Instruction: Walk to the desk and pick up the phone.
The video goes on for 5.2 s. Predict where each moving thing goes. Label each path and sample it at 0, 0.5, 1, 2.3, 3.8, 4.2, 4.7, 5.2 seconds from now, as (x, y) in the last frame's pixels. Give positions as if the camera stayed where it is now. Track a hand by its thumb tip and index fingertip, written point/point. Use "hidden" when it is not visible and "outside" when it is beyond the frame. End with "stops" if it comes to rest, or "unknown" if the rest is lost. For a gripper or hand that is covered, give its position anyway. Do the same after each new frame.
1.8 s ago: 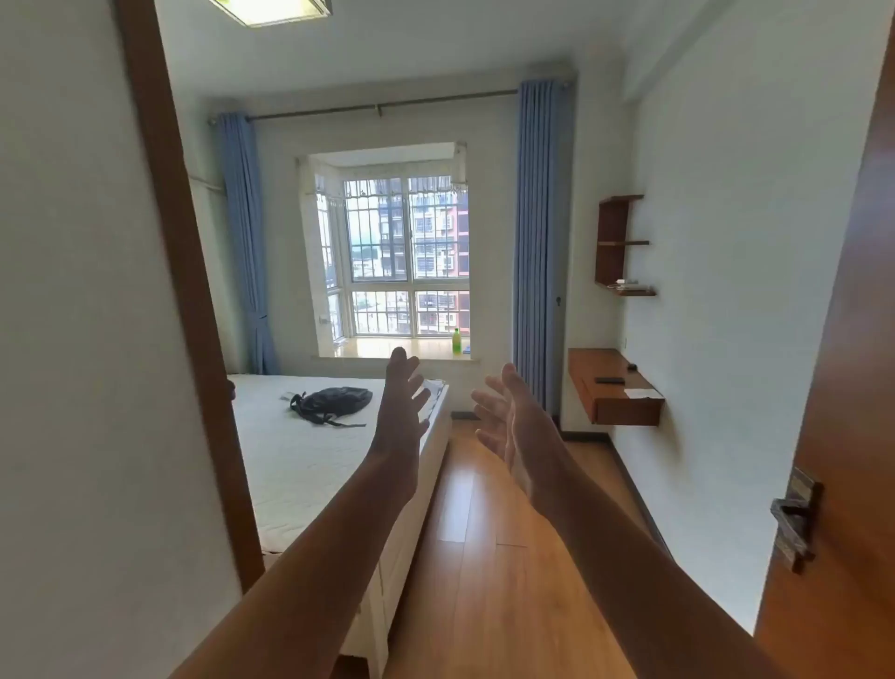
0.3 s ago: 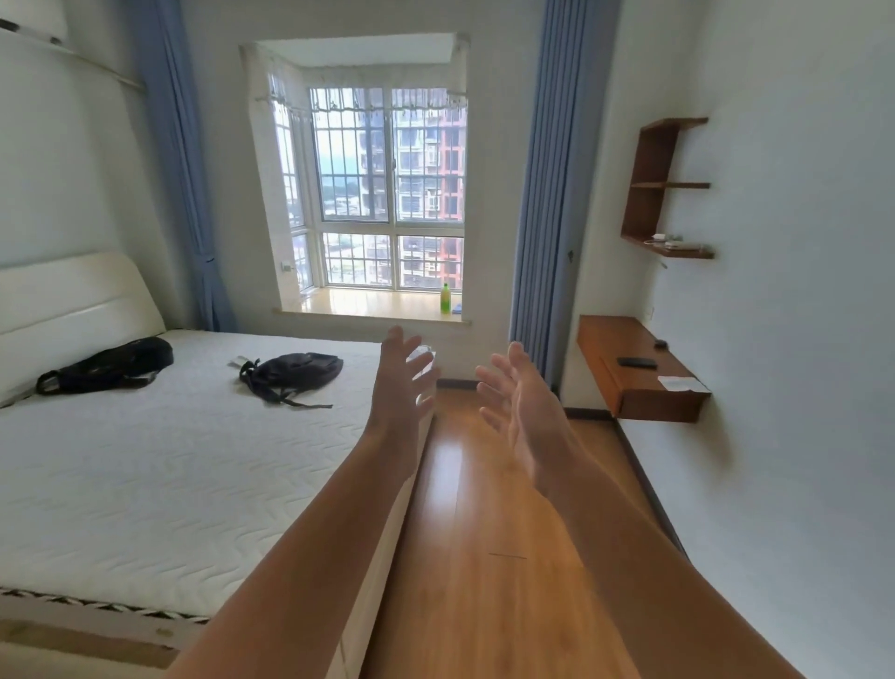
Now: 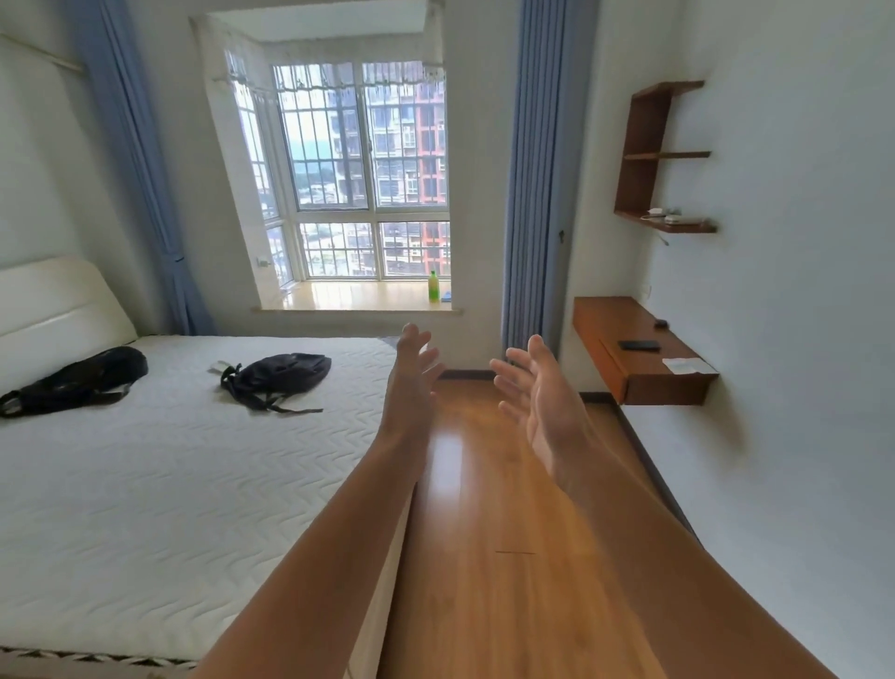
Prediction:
left hand: (412, 327)/(430, 330) (463, 268)/(472, 276) (483, 239)/(488, 247) (506, 220)/(511, 224) (532, 212)/(536, 216) (547, 209)/(551, 213) (585, 216)/(594, 223) (614, 238)/(623, 246)
right hand: (527, 338)/(502, 346) (541, 279)/(520, 291) (546, 240)/(530, 252) (546, 223)/(540, 231) (554, 214)/(550, 222) (568, 213)/(565, 220) (601, 219)/(603, 225) (621, 239)/(628, 248)

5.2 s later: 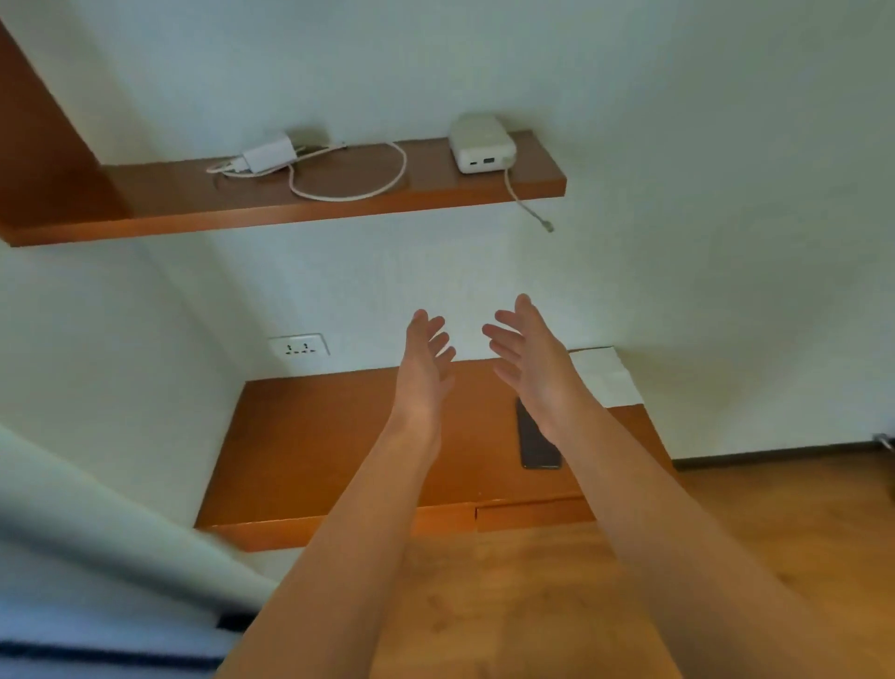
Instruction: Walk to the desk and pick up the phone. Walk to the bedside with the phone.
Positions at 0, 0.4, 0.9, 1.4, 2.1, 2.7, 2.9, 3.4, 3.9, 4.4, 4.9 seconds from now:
black smartphone: (537, 437) (537, 437) (537, 437) (537, 437) (540, 427) (524, 424) (515, 403) (534, 357) (576, 317) (607, 301) (865, 318)
left hand: (425, 316)/(442, 313) (494, 339)/(501, 345) (482, 383)/(483, 397) (471, 392)/(479, 408) (514, 400)/(523, 412) (515, 419)/(512, 421) (516, 401)/(514, 403) (511, 349)/(510, 356) (551, 324)/(547, 326) (571, 308)/(569, 308) (806, 321)/(797, 318)
right hand: (518, 299)/(498, 306) (576, 329)/(550, 336) (551, 365)/(534, 379) (519, 382)/(514, 398) (562, 403)/(561, 421) (548, 396)/(546, 404) (532, 388)/(538, 385) (565, 345)/(559, 328) (613, 289)/(606, 291) (718, 280)/(691, 287) outside

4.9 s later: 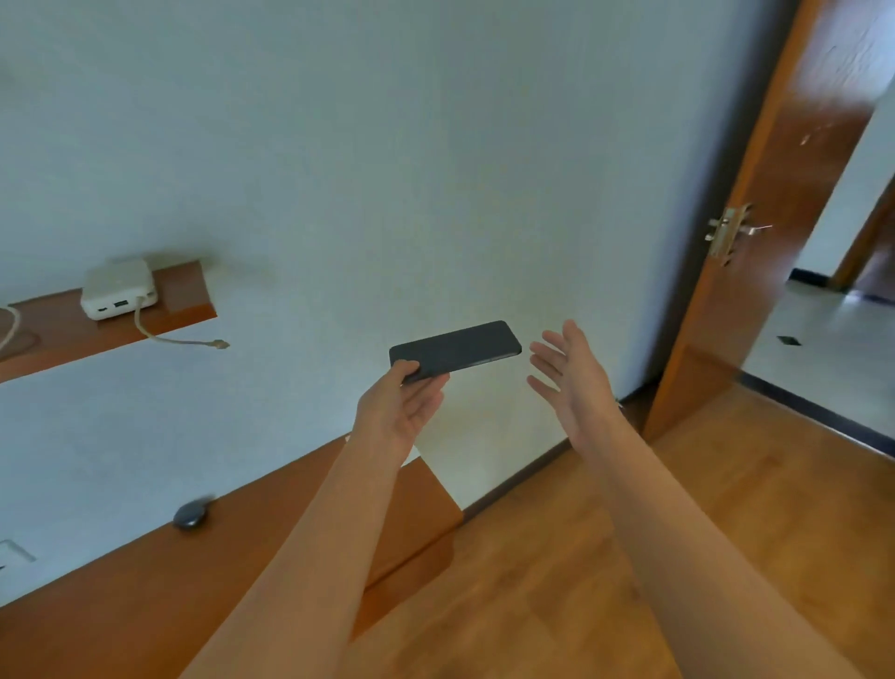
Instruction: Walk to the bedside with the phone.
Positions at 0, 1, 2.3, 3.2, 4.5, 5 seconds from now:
black smartphone: (456, 351) outside outside outside outside hidden
left hand: (418, 366)/(418, 365) (866, 323)/(855, 323) outside outside outside outside
right hand: (564, 325)/(542, 332) outside outside outside unknown

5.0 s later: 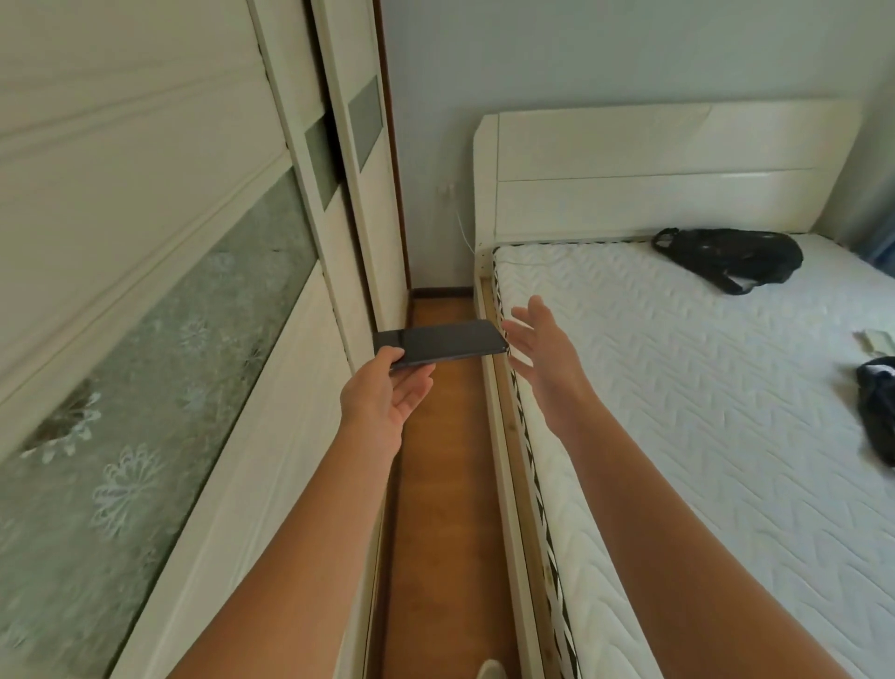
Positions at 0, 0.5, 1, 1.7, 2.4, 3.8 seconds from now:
black smartphone: (442, 343) (437, 267) (428, 226) (426, 189) (432, 164) (475, 136)
left hand: (404, 354)/(402, 353) (411, 271)/(411, 274) (407, 228)/(407, 234) (409, 191)/(410, 196) (416, 165)/(417, 168) (463, 134)/(463, 138)
right hand: (530, 301)/(515, 305) (510, 230)/(500, 241) (472, 190)/(468, 203) (461, 165)/(462, 177) (460, 142)/(460, 155) (500, 124)/(497, 134)

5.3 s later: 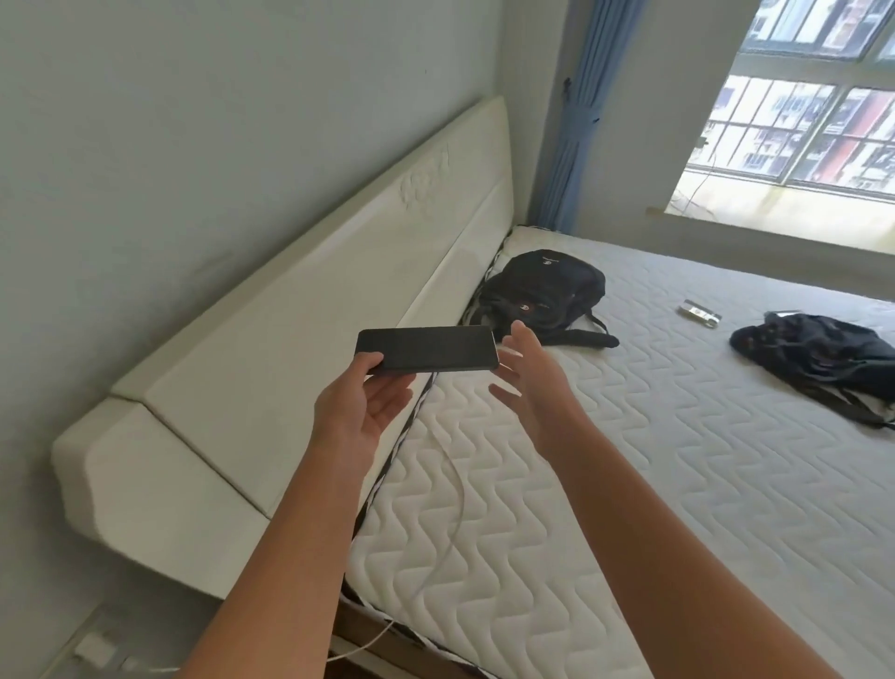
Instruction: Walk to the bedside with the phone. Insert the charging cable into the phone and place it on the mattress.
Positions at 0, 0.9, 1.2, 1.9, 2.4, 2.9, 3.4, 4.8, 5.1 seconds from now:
black smartphone: (427, 350) (602, 294) (643, 296) (589, 369) (487, 422) (453, 461) (466, 458) (481, 461) (472, 467)
white charging cable: (399, 616) (399, 616) (399, 616) (399, 616) (399, 616) (399, 616) (399, 616) (443, 517) (438, 525)
left hand: (382, 356)/(389, 358) (561, 289)/(559, 293) (601, 288)/(599, 295) (555, 351)/(554, 357) (469, 404)/(470, 409) (436, 459)/(437, 448) (439, 449)/(438, 452) (453, 476)/(463, 482) (450, 481)/(461, 490)
right hand: (511, 326)/(496, 339) (678, 268)/(655, 282) (722, 279)/(696, 288) (643, 369)/(637, 371) (518, 438)/(507, 432) (466, 480)/(463, 475) (475, 472)/(476, 463) (478, 471)/(479, 469) (470, 479)/(470, 477)

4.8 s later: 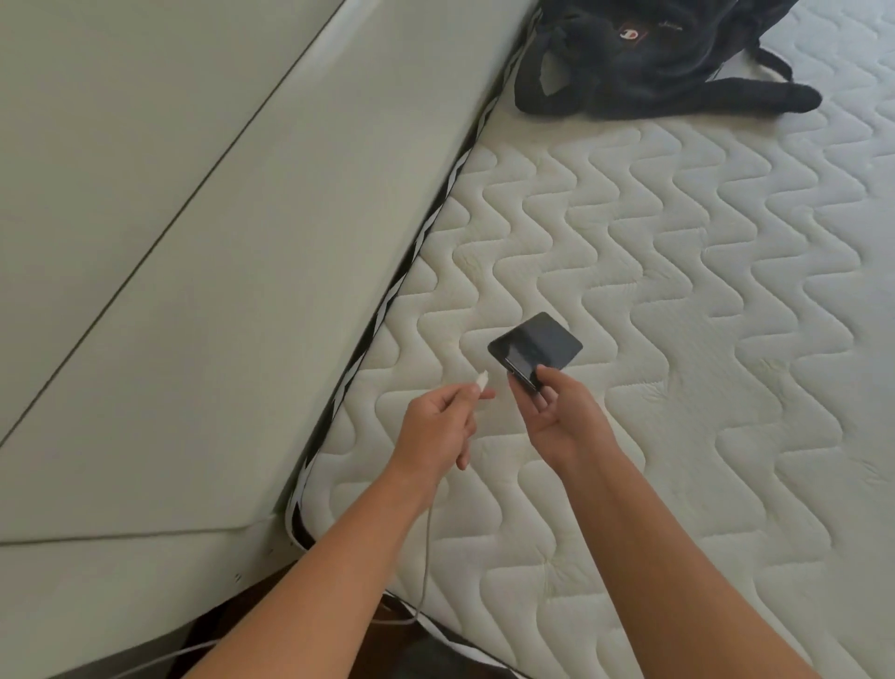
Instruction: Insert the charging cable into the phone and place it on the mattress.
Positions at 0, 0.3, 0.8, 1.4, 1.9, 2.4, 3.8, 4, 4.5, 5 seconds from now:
black smartphone: (534, 350) (515, 366) (514, 377) (489, 399) stops
white charging cable: (424, 588) (414, 593) (416, 598) (412, 590) (410, 599) (407, 595) (400, 613) (399, 613) (402, 610) (404, 597)
left hand: (474, 383)/(495, 394) (466, 398)/(490, 418) (464, 415)/(485, 423) (456, 389)/(454, 390) (469, 391)/(464, 385) (465, 379)/(462, 394) (460, 461)/(468, 463) (464, 463)/(469, 461) stops
right hand: (529, 371)/(530, 366) (511, 391)/(511, 383) (513, 403)/(510, 397) (498, 435)/(499, 414) (503, 420)/(506, 411) (514, 422)/(513, 406) (500, 389)/(520, 339) (500, 390)/(519, 339) (501, 393)/(518, 342) (495, 402)/(526, 349)

